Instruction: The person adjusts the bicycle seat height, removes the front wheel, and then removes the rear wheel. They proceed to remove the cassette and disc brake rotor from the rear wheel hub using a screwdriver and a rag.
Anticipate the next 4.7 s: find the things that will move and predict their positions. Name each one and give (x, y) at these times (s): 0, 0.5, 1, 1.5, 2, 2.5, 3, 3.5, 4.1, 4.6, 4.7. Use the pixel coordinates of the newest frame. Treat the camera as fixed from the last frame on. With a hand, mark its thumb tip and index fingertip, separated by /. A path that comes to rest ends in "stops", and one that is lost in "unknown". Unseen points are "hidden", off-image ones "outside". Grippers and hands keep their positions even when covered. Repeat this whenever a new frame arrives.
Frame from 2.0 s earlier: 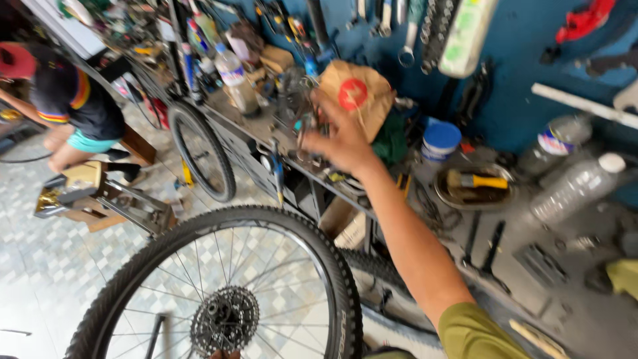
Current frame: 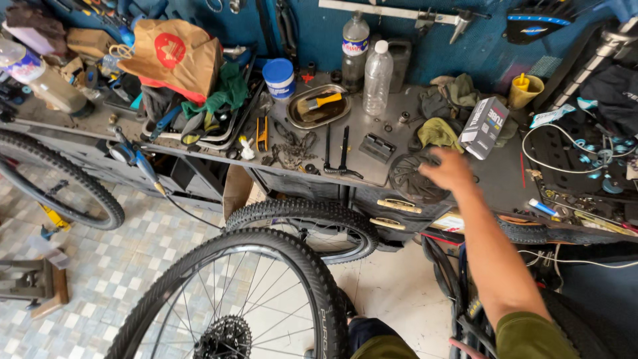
bicycle wheel with cassette: hidden hidden hidden (234, 316) outside outside (233, 350) (240, 332) (275, 292) (306, 286) (304, 287)
blue T-handle wrench: hidden hidden outside (258, 250) (240, 344) (233, 350) (226, 330) (246, 311) (310, 298) (340, 293) (339, 292)
disc brake rotor: (419, 177) (390, 125) stops
right hand: (425, 165)/(438, 147) outside/(545, 2) outside/(477, 1) (272, 261)/(274, 252) (251, 351)/(254, 336) (242, 354)/(248, 343) (235, 332)/(239, 322) (257, 316)/(259, 307) (317, 308)/(319, 300) (342, 306)/(347, 301) (342, 305)/(346, 301)

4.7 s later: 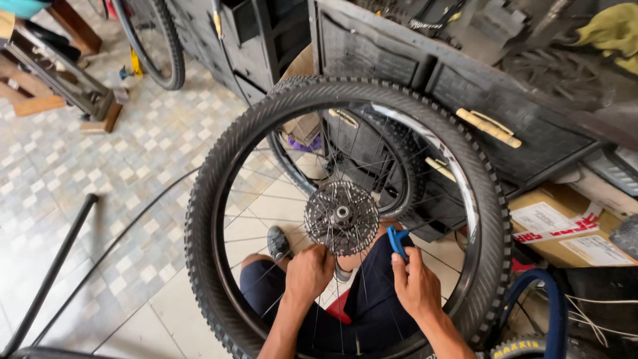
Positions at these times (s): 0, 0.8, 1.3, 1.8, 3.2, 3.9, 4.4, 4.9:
bicycle wheel with cassette: (344, 224) (352, 188) stops
blue T-handle wrench: (398, 240) (380, 48) outside outside (377, 189) (385, 199) (393, 182) (390, 182)
small white plastic bag: outside outside outside outside (343, 156) (367, 164) (363, 154) (366, 129)
left hand: (331, 255)/(323, 260) (354, 25)/(347, 28) outside outside (341, 182)/(337, 171) (347, 176)/(347, 169) (359, 182)/(357, 169) (359, 167)/(345, 140)
right hand: (396, 258)/(403, 258) (411, 33)/(379, 46) outside outside (351, 187)/(356, 172) (379, 173)/(367, 174) (371, 174)/(369, 164) (379, 160)/(372, 159)

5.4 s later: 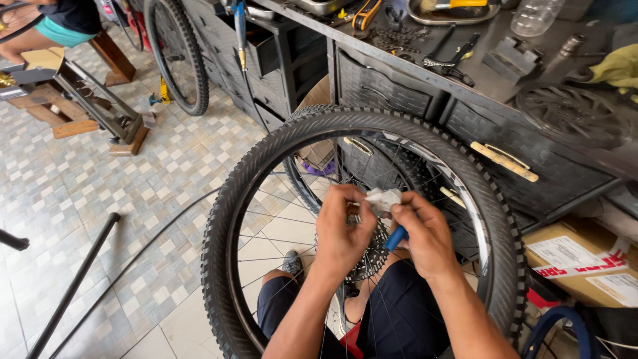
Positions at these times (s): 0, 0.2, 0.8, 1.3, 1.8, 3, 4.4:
blue T-handle wrench: (397, 236) (398, 236) (418, 248) (411, 247) (417, 237) (436, 236) (414, 231)
small white plastic bag: (382, 199) (382, 197) (365, 176) (390, 187) (398, 166) (392, 198) (385, 187)
left hand: (369, 203)/(361, 199) (363, 185)/(362, 185) (322, 137)/(327, 140) (366, 145)/(369, 149) (391, 174)/(380, 164) (366, 199)/(378, 189) (387, 216)/(377, 183)
right hand: (394, 209)/(388, 209) (393, 213)/(394, 204) (406, 221)/(397, 216) (394, 218)/(387, 199) (421, 200)/(408, 199) (435, 206)/(421, 194) (414, 196)/(404, 194)

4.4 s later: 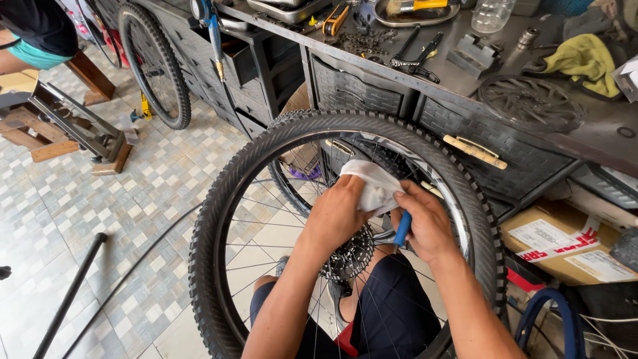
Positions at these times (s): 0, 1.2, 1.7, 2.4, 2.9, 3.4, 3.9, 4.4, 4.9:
blue T-handle wrench: (403, 227) (397, 219) (417, 215) (406, 206) (410, 215) (398, 200) (413, 187) (381, 207) (380, 216)
small white plastic bag: (373, 185) (384, 183) (406, 176) (389, 170) (386, 175) (362, 182) (372, 195) (361, 202) (365, 205)
left hand: (376, 214)/(365, 182) (379, 201)/(370, 180) (341, 180)/(360, 187) (358, 188)/(353, 174) (335, 174)/(350, 182) (360, 194)/(356, 180) (339, 188)/(347, 185) (349, 182)/(341, 167) (354, 182)/(355, 183)
right hand: (401, 192)/(391, 191) (392, 184)/(381, 182) (407, 181)/(403, 165) (394, 175)/(396, 169) (397, 187)/(406, 175) (368, 190)/(371, 177) (394, 169)/(400, 153) (360, 185)/(364, 176) (369, 181)/(365, 177)

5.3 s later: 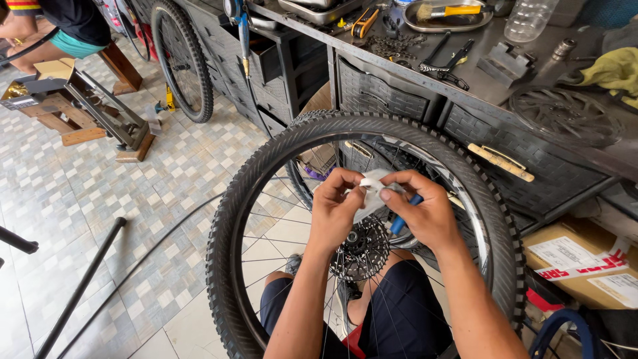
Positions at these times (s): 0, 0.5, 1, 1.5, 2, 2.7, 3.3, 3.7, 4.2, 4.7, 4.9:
blue T-handle wrench: (402, 219) (400, 214) (414, 213) (561, 185) (621, 220) (627, 208) outside outside outside outside outside
small white plastic bag: (373, 193) (384, 198) (374, 191) (509, 191) (544, 216) (558, 223) (534, 220) (535, 214) (527, 215) (527, 220) (527, 214)
left hand: (361, 188)/(363, 185) (375, 194)/(373, 175) (379, 204)/(379, 177) (553, 145)/(551, 136) (614, 169)/(604, 165) (624, 168)/(623, 156) (587, 171)/(592, 166) (597, 171)/(604, 159) (583, 179)/(602, 163) (573, 168)/(582, 161) (583, 174)/(599, 148)
right hand: (383, 193)/(382, 183) (392, 184)/(385, 178) (415, 175)/(403, 185) (557, 149)/(574, 140) (620, 177)/(623, 168) (629, 175)/(632, 173) outside (636, 196)/(637, 188) (633, 189)/outside (629, 198)/(631, 191) outside

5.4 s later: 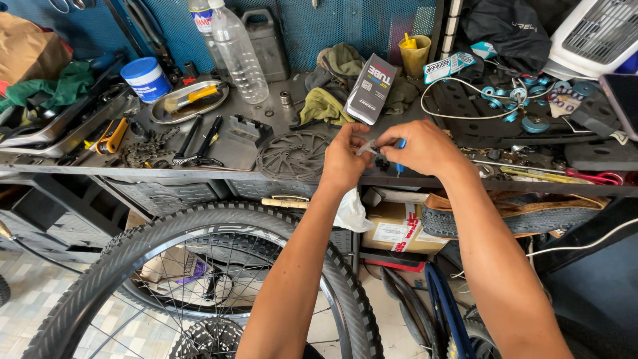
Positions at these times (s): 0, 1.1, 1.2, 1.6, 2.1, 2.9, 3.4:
blue T-handle wrench: (400, 157) (401, 160) (400, 160) (397, 163) (401, 169) (404, 179) (367, 199)
small white plastic bag: (352, 205) (364, 206) (361, 206) (363, 207) (352, 209) (350, 208) (340, 195)
left hand: (368, 155)/(367, 131) (370, 143)/(365, 134) (371, 145)/(365, 133) (371, 147)/(362, 133) (362, 153)/(357, 137) (351, 148)/(350, 138) (314, 125)/(311, 114)
right hand: (385, 153)/(379, 144) (382, 148)/(384, 139) (382, 147)/(383, 139) (382, 147)/(385, 141) (383, 159)/(384, 150) (387, 165)/(392, 157) (342, 177)/(348, 167)

